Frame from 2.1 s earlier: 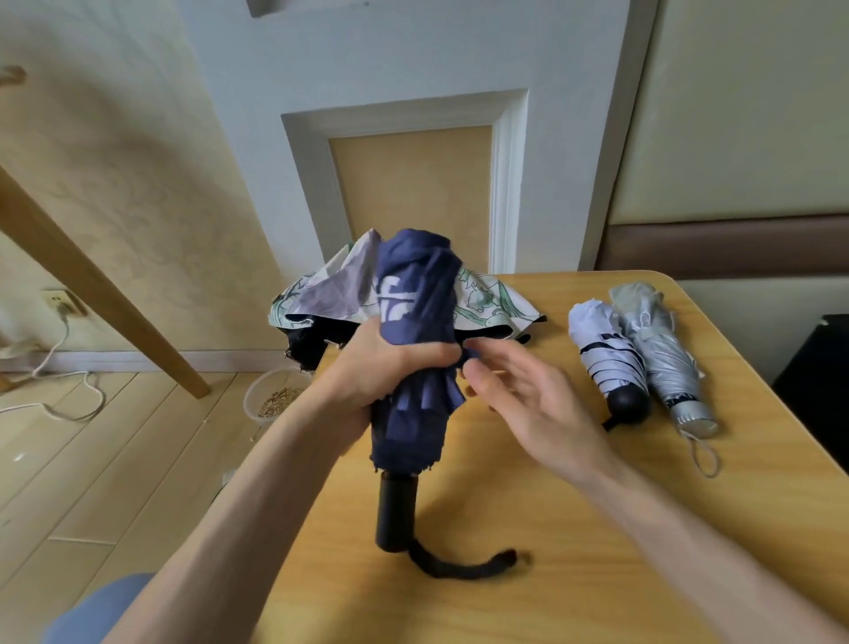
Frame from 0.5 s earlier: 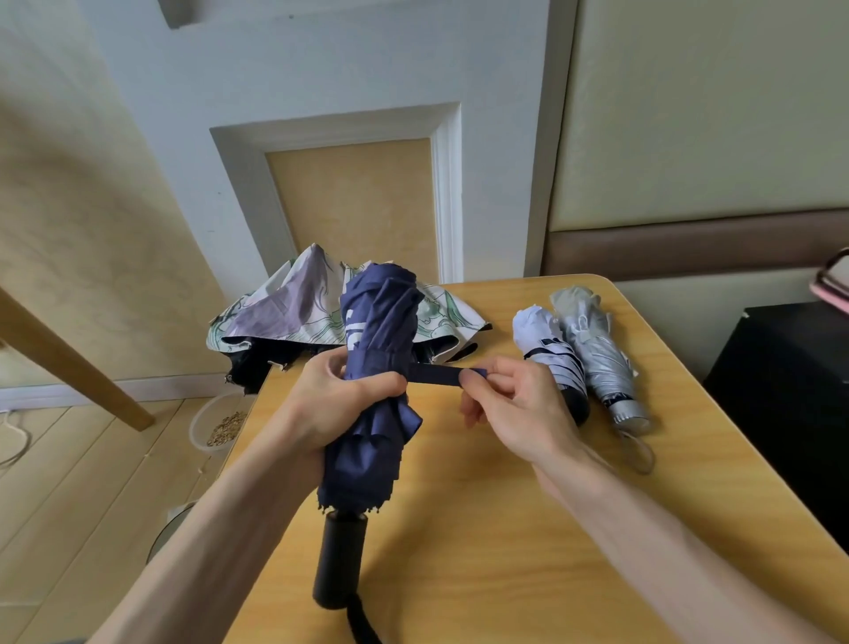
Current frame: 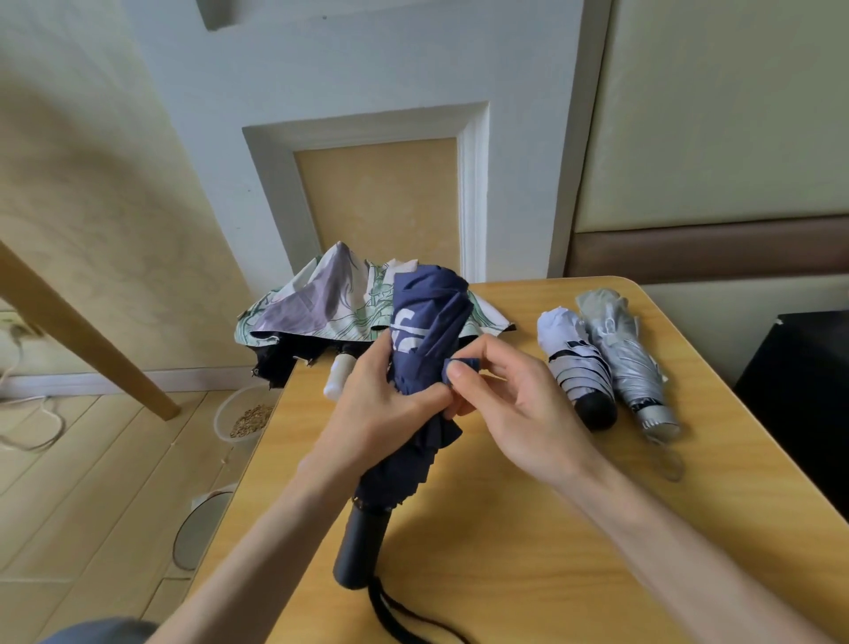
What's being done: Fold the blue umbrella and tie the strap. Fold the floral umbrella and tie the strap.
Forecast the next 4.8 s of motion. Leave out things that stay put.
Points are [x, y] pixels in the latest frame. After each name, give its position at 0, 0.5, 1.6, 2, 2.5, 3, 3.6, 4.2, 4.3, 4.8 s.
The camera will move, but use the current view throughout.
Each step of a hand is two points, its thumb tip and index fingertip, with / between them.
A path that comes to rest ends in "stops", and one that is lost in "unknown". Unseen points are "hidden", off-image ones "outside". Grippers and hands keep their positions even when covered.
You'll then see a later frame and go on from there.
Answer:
navy blue folding umbrella: [411, 402] [409, 417] [414, 415] [418, 411] [422, 416] [414, 416] [471, 390] [548, 362] [553, 359] [486, 351]
left hand: [449, 387]/[436, 362] [445, 396]/[434, 377] [452, 391]/[441, 364] [449, 358]/[445, 369] [426, 351]/[448, 367] [430, 361]/[442, 370] [488, 349]/[478, 364] [540, 335]/[515, 322] [541, 346]/[528, 323] [359, 367]/[329, 377]
right hand: [455, 367]/[452, 382] [443, 383]/[458, 399] [434, 372]/[455, 382] [453, 349]/[440, 355] [441, 368]/[434, 361] [433, 378]/[431, 354] [518, 360]/[511, 336] [561, 372]/[603, 351] [558, 367]/[599, 344] [467, 380]/[475, 360]

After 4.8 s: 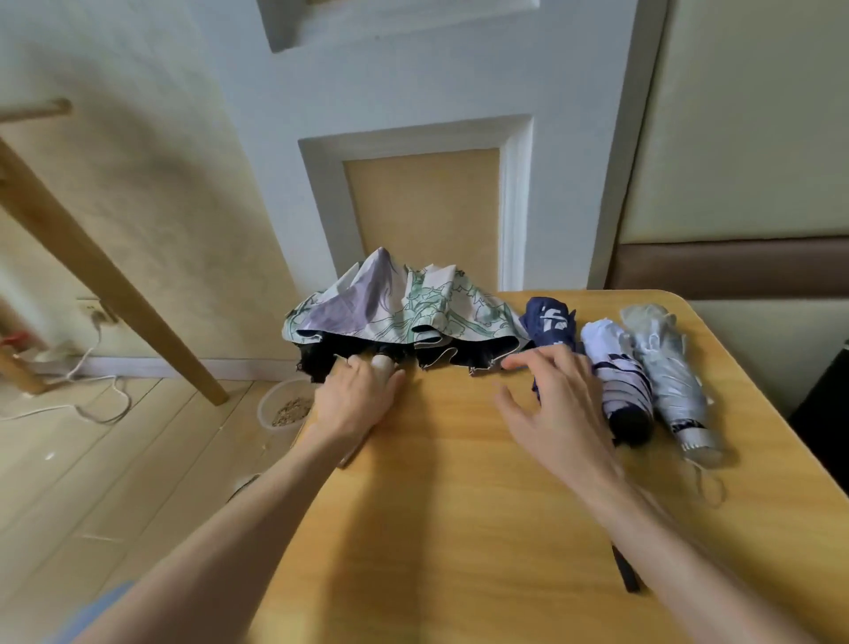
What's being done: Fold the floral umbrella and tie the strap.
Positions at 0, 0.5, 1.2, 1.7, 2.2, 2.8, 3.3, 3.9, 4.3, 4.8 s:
floral folding umbrella: [395, 319] [363, 294] [417, 266] [359, 319] [350, 320] [370, 333] [431, 326] [404, 338] [372, 336] [386, 319]
left hand: [394, 369]/[365, 376] [355, 354]/[337, 374] [277, 331]/[283, 299] [345, 323]/[333, 295] [326, 320]/[310, 297] [396, 392]/[383, 321] [261, 306]/[255, 286] [374, 342]/[384, 332] [364, 333]/[364, 323] [370, 333]/[390, 322]
right hand: [497, 388]/[506, 369] [396, 267]/[447, 248] [382, 275]/[425, 246] [326, 381]/[318, 320] [360, 251]/[424, 227] [311, 326]/[327, 293] [412, 296]/[423, 281] [373, 297]/[373, 310] [345, 266]/[353, 277] [378, 263]/[387, 265]

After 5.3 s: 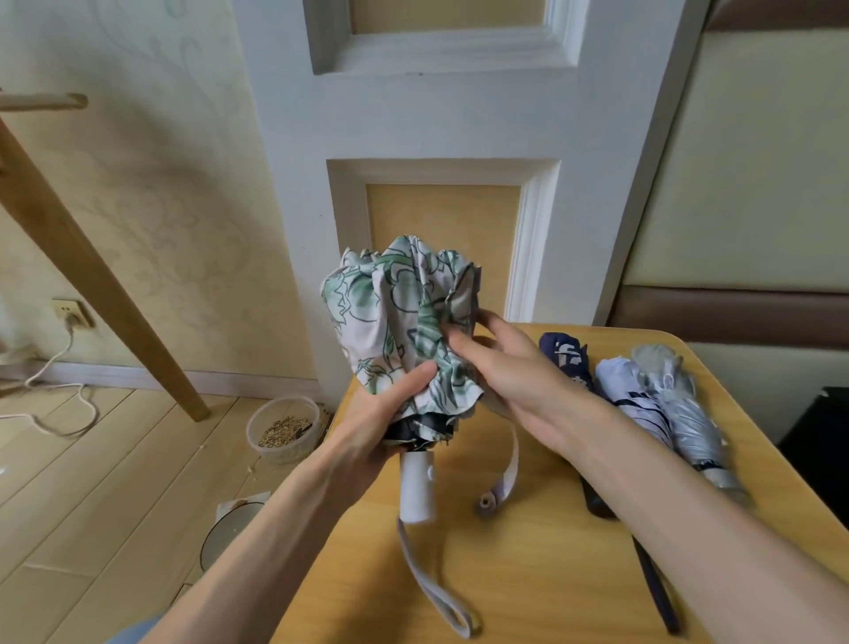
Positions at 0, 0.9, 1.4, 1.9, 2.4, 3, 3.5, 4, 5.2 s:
floral folding umbrella: [409, 345] [440, 364] [474, 380] [462, 384] [414, 347] [452, 358] [452, 360] [468, 372] [463, 374]
left hand: [446, 368]/[442, 360] [440, 406]/[441, 386] [501, 433]/[493, 400] [488, 441]/[463, 410] [425, 402]/[392, 361] [455, 425]/[423, 386] [455, 438]/[431, 388] [457, 444]/[434, 395] [447, 444]/[430, 399]
right hand: [442, 328]/[443, 308] [572, 372]/[570, 363] [541, 414]/[526, 382] [523, 430]/[512, 399] [572, 399]/[568, 378] [583, 405]/[577, 392] [568, 409]/[585, 405] [603, 364]/[611, 366] [612, 384]/[612, 376]

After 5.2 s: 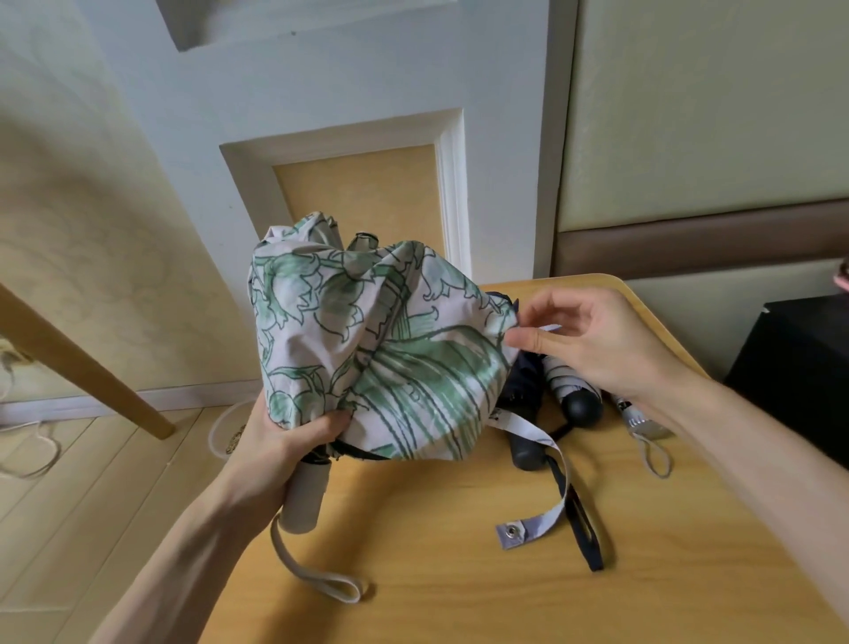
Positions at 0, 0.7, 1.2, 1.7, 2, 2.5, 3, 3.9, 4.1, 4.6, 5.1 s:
left hand: [349, 426]/[338, 383] [351, 432]/[357, 386] [354, 433]/[351, 386] [344, 425]/[348, 376] [346, 422]/[350, 379] [344, 414]/[343, 370] [345, 426]/[342, 373] [343, 429]/[344, 381] stops
right hand: [508, 337]/[515, 329] [507, 320]/[536, 342] [505, 331]/[489, 313] [493, 348]/[490, 348] [514, 320]/[502, 313] [501, 323]/[513, 307] [512, 325]/[498, 329] [516, 354]/[514, 338] [514, 336]/[505, 348] [533, 343]/[531, 325] [519, 310]/[517, 323]

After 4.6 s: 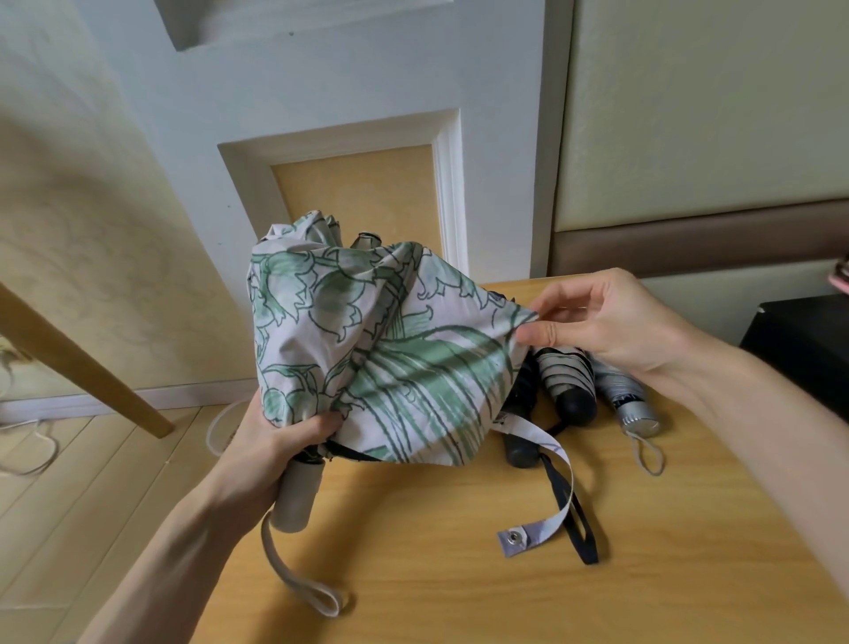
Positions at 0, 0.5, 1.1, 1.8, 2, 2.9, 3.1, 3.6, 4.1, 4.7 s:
floral folding umbrella: [358, 348] [365, 351] [365, 354] [344, 345] [336, 343] [302, 331] [309, 331] [294, 328] [322, 332] [333, 338]
left hand: [344, 425]/[343, 376] [347, 425]/[340, 378] [365, 422]/[343, 372] [364, 410]/[343, 375] [356, 404]/[336, 373] [329, 379]/[295, 353] [336, 387]/[305, 350] [312, 383]/[279, 351] [350, 400]/[324, 371] [352, 401]/[322, 356]
right hand: [526, 341]/[524, 323] [512, 309]/[511, 321] [503, 323]/[498, 316] [468, 377]/[463, 362] [465, 377]/[467, 366] [460, 382]/[467, 297] [480, 358]/[479, 311] [458, 381]/[464, 302] [455, 345]/[445, 361] [453, 377]/[451, 360]

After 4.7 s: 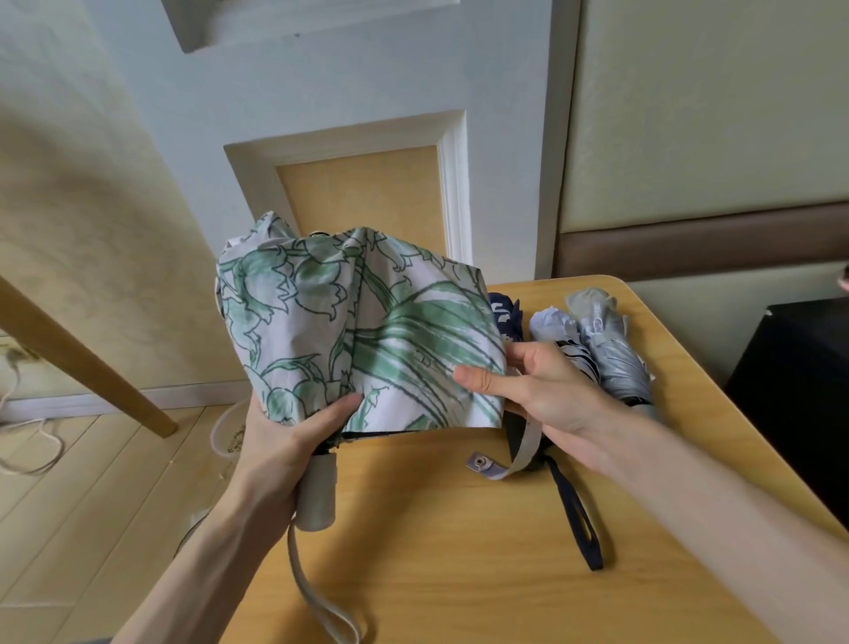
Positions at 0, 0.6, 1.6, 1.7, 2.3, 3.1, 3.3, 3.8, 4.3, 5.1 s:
floral folding umbrella: [338, 339] [323, 333] [342, 341] [340, 341] [349, 345] [367, 354] [367, 354] [371, 364] [357, 350] [331, 360]
left hand: [357, 402]/[327, 357] [336, 396]/[297, 356] [353, 407]/[340, 365] [351, 407]/[337, 366] [362, 405]/[320, 359] [356, 422]/[325, 359] [359, 423]/[324, 357] [358, 426]/[335, 357] [360, 414]/[330, 355] [359, 415]/[345, 381]
right hand: [459, 378]/[456, 362] [482, 353]/[464, 355] [478, 402]/[466, 372] [475, 378]/[465, 355] [504, 330]/[492, 329] [504, 321]/[505, 300] [502, 326]/[494, 304] [503, 348]/[509, 354] [490, 358]/[481, 351] [286, 262]/[300, 254]

